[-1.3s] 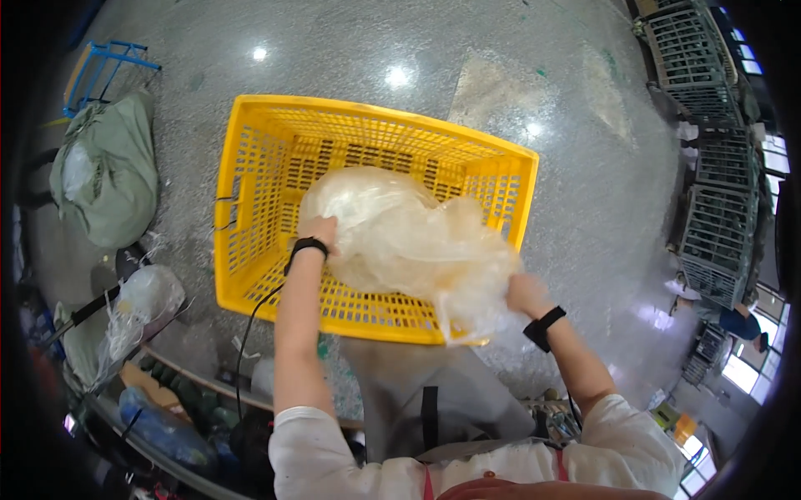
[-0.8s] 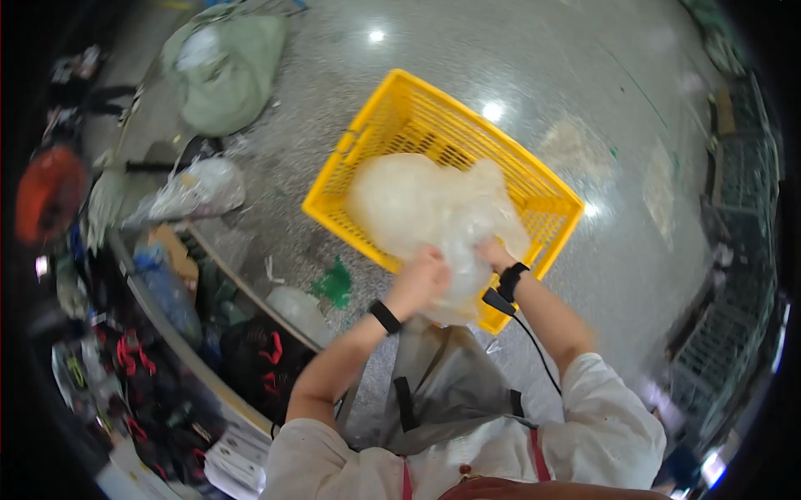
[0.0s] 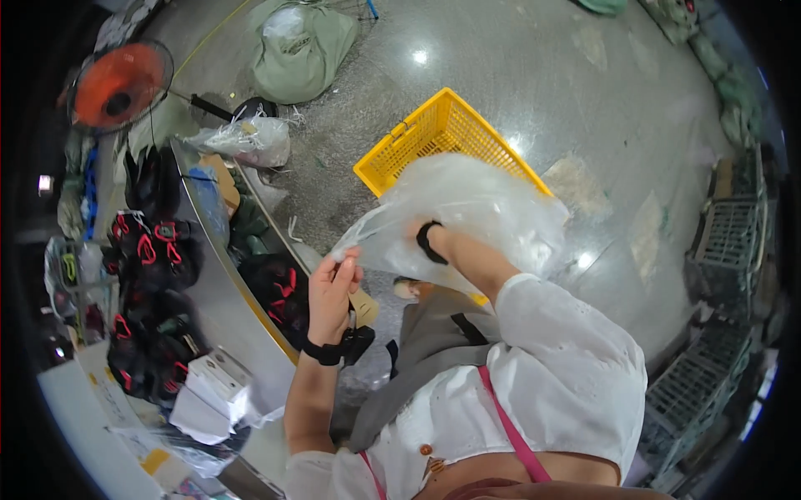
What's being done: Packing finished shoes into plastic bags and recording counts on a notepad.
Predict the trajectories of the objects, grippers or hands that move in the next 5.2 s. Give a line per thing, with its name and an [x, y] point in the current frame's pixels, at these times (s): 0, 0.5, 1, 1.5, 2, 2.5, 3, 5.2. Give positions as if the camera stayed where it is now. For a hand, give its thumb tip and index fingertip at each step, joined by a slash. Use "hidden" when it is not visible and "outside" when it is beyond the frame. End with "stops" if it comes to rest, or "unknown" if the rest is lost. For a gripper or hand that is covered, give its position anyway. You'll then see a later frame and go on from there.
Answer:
translucent plastic bag: [461, 219] [420, 234] [391, 240] [405, 207] hidden hidden hidden hidden
red pen: hidden hidden hidden [199, 415] [199, 415] [199, 415] [201, 415] [185, 405]
left hand: [351, 261]/[357, 251] [431, 311]/[435, 297] [402, 326]/[401, 314] [240, 441]/[231, 443] [231, 385]/[224, 387] [234, 380]/[219, 385] [229, 378]/[213, 385] [228, 395]/[218, 399]
right hand: [410, 223]/[392, 213] [432, 244]/[422, 218] [404, 241]/[390, 237] [457, 195]/[457, 186] [184, 376]/[185, 376] [200, 390]/[200, 389] [200, 389]/[200, 389] [207, 397]/[205, 393]

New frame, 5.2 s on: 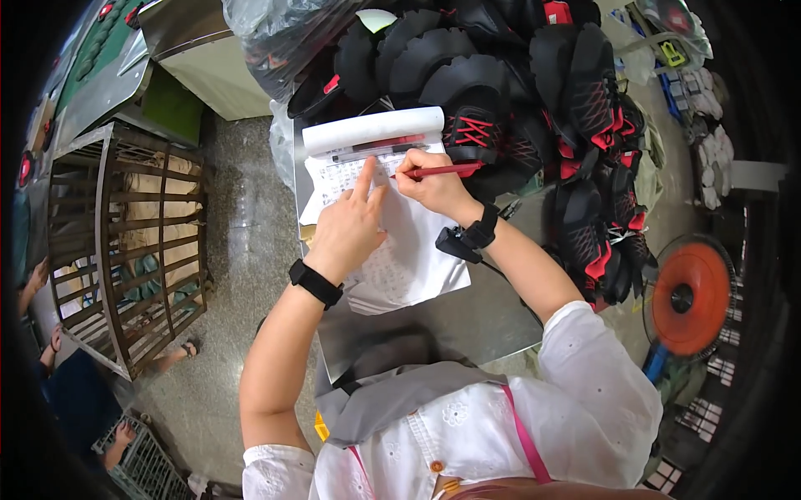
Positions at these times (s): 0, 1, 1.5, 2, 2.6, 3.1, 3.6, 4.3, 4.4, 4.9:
red pen: [438, 170] [471, 158] [472, 160] [470, 162] [457, 162] stops
left hand: [379, 238]/[381, 194] [376, 235]/[376, 181] [376, 239]/[388, 171] [377, 233]/[377, 155] [376, 235]/[389, 165] [373, 235]/[397, 179] stops
right hand: [399, 177]/[408, 175] [425, 153]/[423, 155] [424, 157]/[422, 156] [421, 159]/[417, 154] [412, 170]/[418, 170] stops

